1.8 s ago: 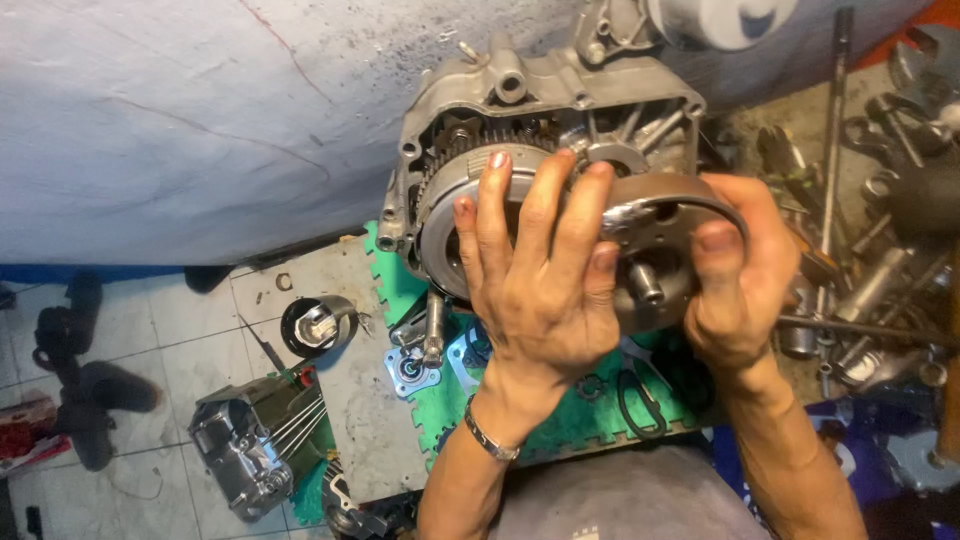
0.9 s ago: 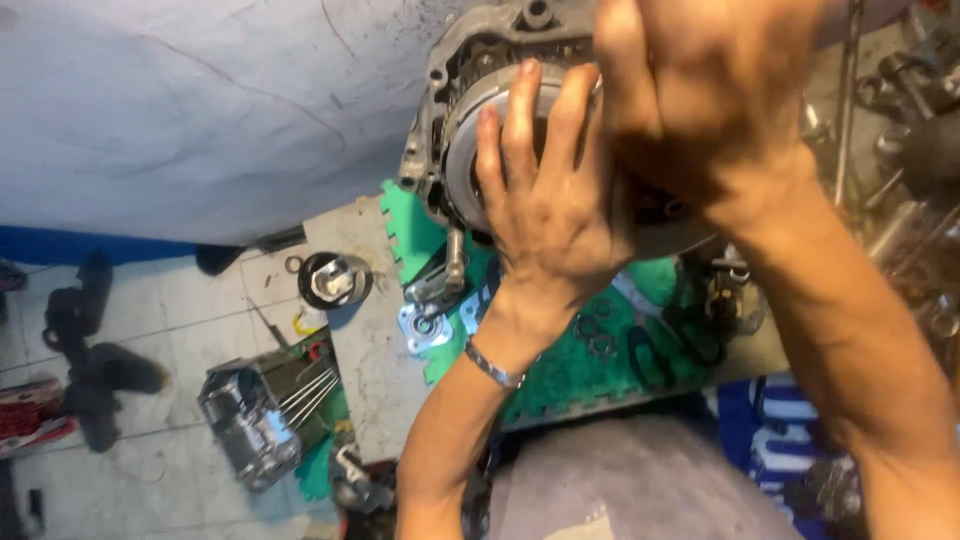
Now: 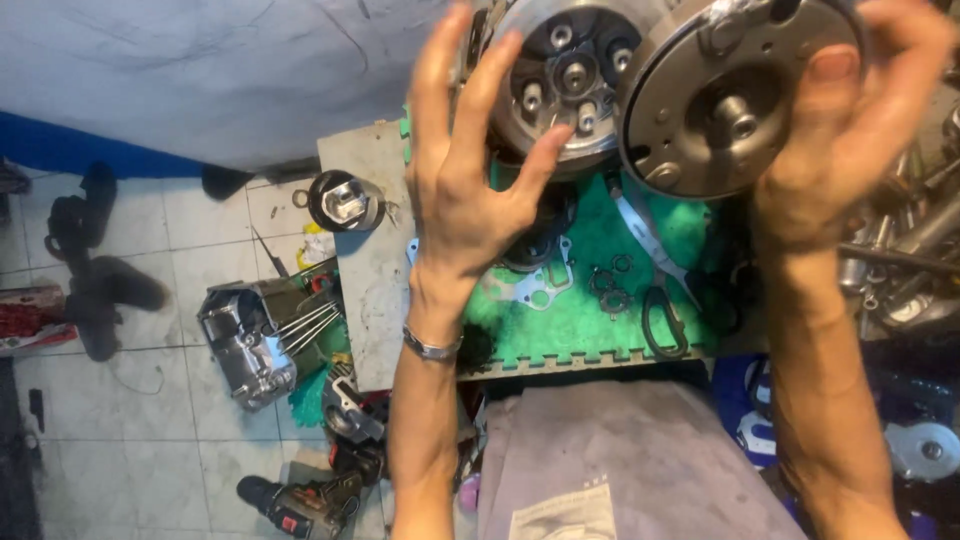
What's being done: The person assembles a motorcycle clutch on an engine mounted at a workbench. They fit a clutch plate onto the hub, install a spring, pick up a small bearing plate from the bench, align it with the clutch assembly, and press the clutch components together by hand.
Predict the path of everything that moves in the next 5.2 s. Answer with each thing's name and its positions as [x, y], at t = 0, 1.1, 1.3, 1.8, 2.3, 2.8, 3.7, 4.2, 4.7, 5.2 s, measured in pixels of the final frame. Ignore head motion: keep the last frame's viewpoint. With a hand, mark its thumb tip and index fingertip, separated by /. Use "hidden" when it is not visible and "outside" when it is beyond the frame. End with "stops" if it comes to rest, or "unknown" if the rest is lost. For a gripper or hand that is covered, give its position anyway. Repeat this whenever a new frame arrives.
round bronze clutch drum: [735, 98] [762, 98] stops
flat silver washer: hidden hidden [709, 252] [736, 201] [744, 126] [747, 134] [756, 135] [742, 131] [742, 131] [747, 143]
left hand: [556, 129]/[513, 54] [569, 138]/[552, 135] [670, 268]/[675, 269] [715, 225]/[702, 197] [732, 150]/[737, 110] [724, 148]/[733, 100] [733, 153]/[744, 103] [726, 139]/[714, 99] [716, 138]/[713, 101] [727, 132]/[737, 79]
right hand: [837, 75]/[818, 65] [915, 216]/[898, 204] [770, 267]/[791, 239] [761, 206]/[773, 187] [771, 151]/[780, 127] [761, 175]/[780, 136] [771, 164]/[774, 163] [761, 158]/[767, 155] [760, 164]/[771, 158] [757, 167]/[764, 165]

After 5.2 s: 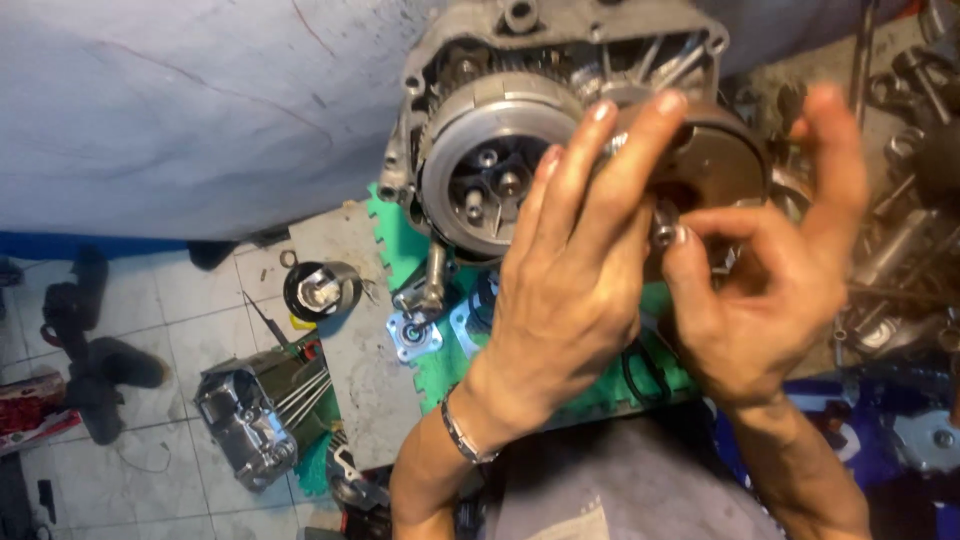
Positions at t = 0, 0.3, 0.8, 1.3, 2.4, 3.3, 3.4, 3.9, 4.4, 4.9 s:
toothed lock washer: hidden hidden hidden hidden [575, 322] [660, 237] [670, 231] [661, 213] [659, 205] [666, 212]
left hand: [638, 220]/[639, 168] [642, 232]/[634, 189] [647, 237]/[637, 204] [643, 236]/[645, 194] [569, 359]/[555, 338] [644, 270]/[648, 243] [645, 258]/[649, 230] [634, 237]/[642, 199] [640, 237]/[630, 221] [637, 236]/[643, 200]
right hand: [680, 235]/[688, 230] [678, 224]/[700, 221] [678, 240]/[692, 219] [676, 232]/[686, 192] [627, 321]/[602, 289] [685, 248]/[705, 227] [687, 241]/[706, 219] [678, 235]/[692, 192] [675, 244]/[703, 214] [684, 233]/[691, 205]

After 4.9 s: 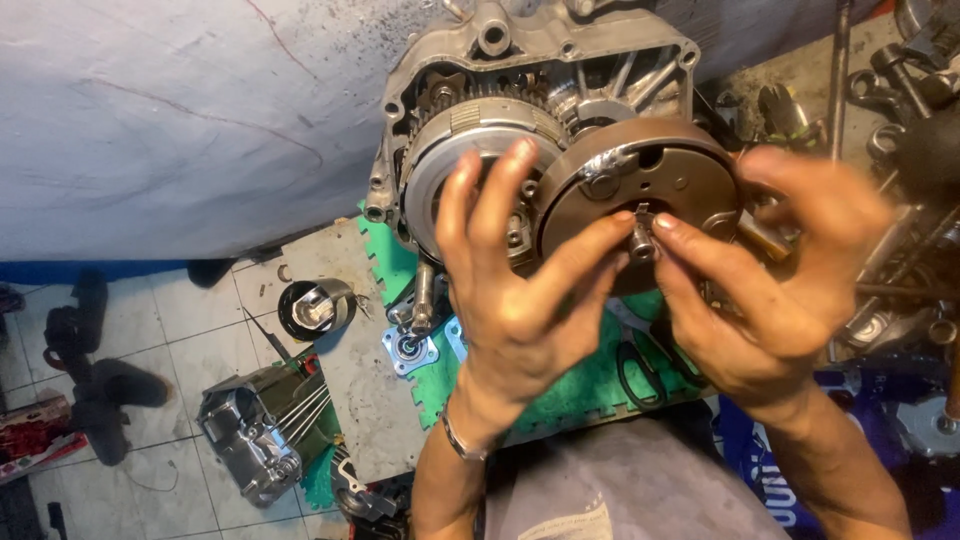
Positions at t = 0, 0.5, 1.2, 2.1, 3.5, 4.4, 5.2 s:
toothed lock washer: [642, 225] [633, 227] [628, 209] [626, 237] stops
left hand: [615, 249]/[616, 216] [602, 246]/[523, 182] [604, 220]/[534, 161] [534, 326]/[507, 308] [575, 357]/[561, 332] [596, 361]/[577, 354] [623, 376]/[609, 354]
right hand: [663, 243]/[667, 217] [670, 215]/[707, 111] [657, 222]/[667, 116] [716, 282]/[755, 235] [634, 253]/[684, 200] [632, 257]/[668, 219] [640, 257]/[658, 206]

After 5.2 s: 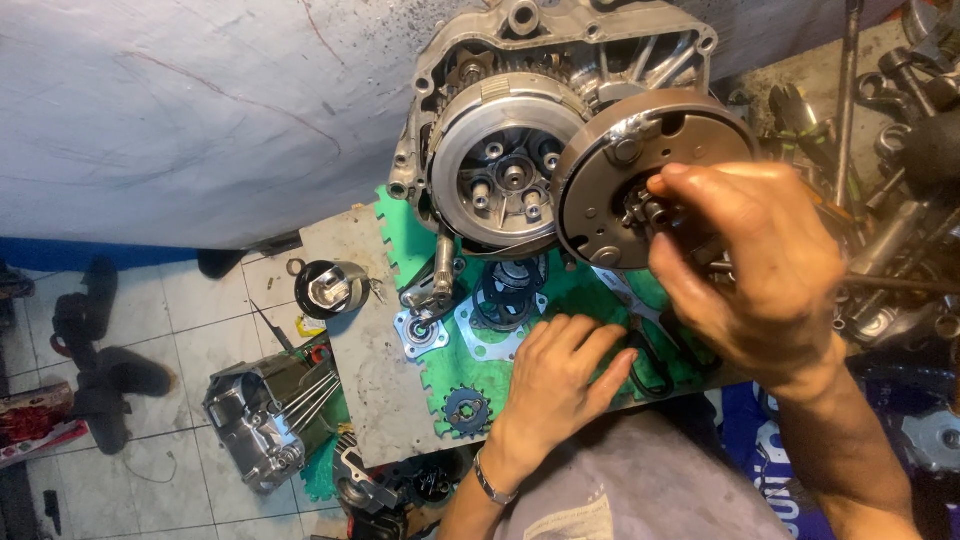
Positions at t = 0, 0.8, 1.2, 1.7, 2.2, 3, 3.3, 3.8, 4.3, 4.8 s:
slotted steel lock nut: [660, 214] [642, 309] [633, 291] [652, 250] [659, 226] [654, 208] stops
left hand: [632, 356]/[619, 334] [622, 325]/[610, 301] [612, 300]/[604, 288] [643, 280]/[624, 264] [618, 277]/[598, 270] [619, 228]/[617, 193] [619, 228]/[614, 194] [624, 227]/[615, 196] [611, 224]/[579, 163] [583, 221]/[578, 179]
right hand: [655, 225]/[676, 168] [672, 301]/[659, 297] [661, 292]/[667, 284] [648, 274]/[665, 256] [654, 239]/[688, 213] [682, 238]/[725, 189] [663, 256]/[703, 239] [658, 242]/[693, 221] [658, 227]/[683, 190] [705, 210]/[659, 177]

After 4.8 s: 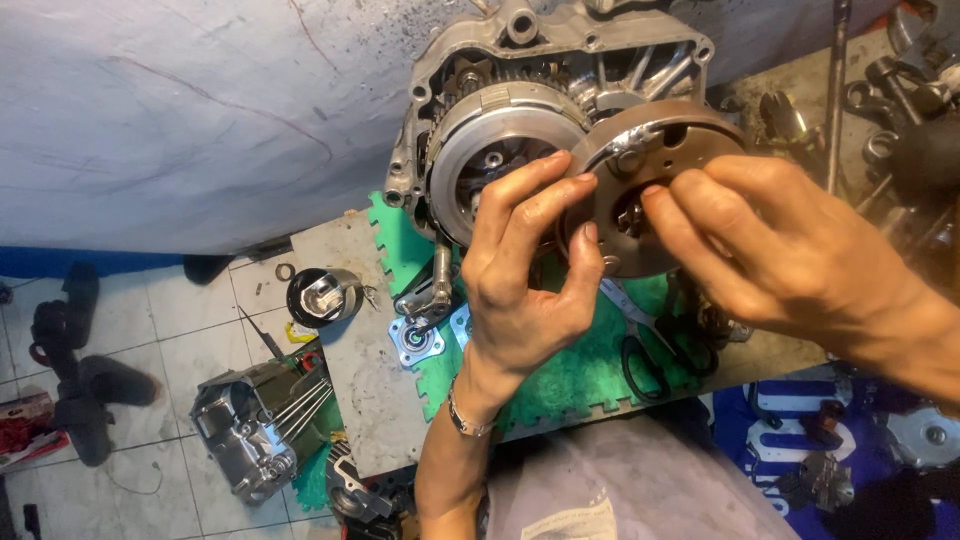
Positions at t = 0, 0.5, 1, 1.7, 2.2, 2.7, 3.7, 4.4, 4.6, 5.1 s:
black-handled scissors: [646, 326] [646, 326] [646, 326] [645, 316] [642, 324] [704, 325] [695, 302] [683, 295] [684, 304] [690, 329]
left hand: [584, 228]/[580, 187] [583, 228]/[578, 191] [584, 233]/[580, 191] [640, 228]/[638, 213] [578, 302]/[573, 289] [605, 301]/[588, 280] [591, 226]/[599, 187] [603, 227]/[606, 186] [604, 225]/[604, 189] [609, 231]/[625, 184]
right hand: [704, 217]/[660, 184] [722, 225]/[654, 181] [703, 214]/[666, 174] [640, 356]/[657, 320] [640, 342]/[652, 318] [702, 376]/[708, 302] [706, 361]/[693, 264] [690, 351]/[679, 267] [683, 350]/[685, 265] [701, 382]/[688, 305]

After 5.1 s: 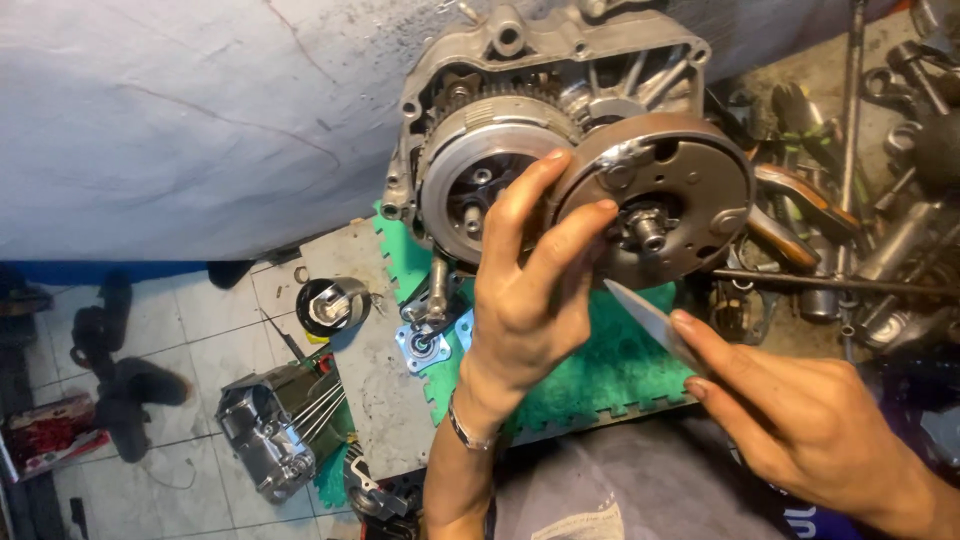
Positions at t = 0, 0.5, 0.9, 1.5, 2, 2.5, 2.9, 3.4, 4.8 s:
black-handled scissors: [682, 345] [738, 400] [676, 386] [724, 322] [619, 336] stops
square silver bearing plate: [423, 347] [423, 347] [423, 347] [423, 347] [423, 347] [423, 347] [423, 347] [423, 347] [414, 329]
left hand: [594, 249]/[603, 207] [627, 245]/[629, 202] [631, 251]/[633, 205] [607, 252]/[632, 208] [604, 355]/[589, 349] [616, 375]/[603, 374] [591, 378]/[585, 373] [455, 360]/[443, 351] [429, 322]/[401, 304]
right hand: [697, 398]/[680, 319] [763, 409]/[675, 337] [680, 411]/[659, 321] [727, 326]/[747, 271] [661, 265]/[666, 226] [680, 248]/[656, 212] [662, 264]/[658, 219] [575, 356]/[559, 322] [507, 348]/[489, 312]

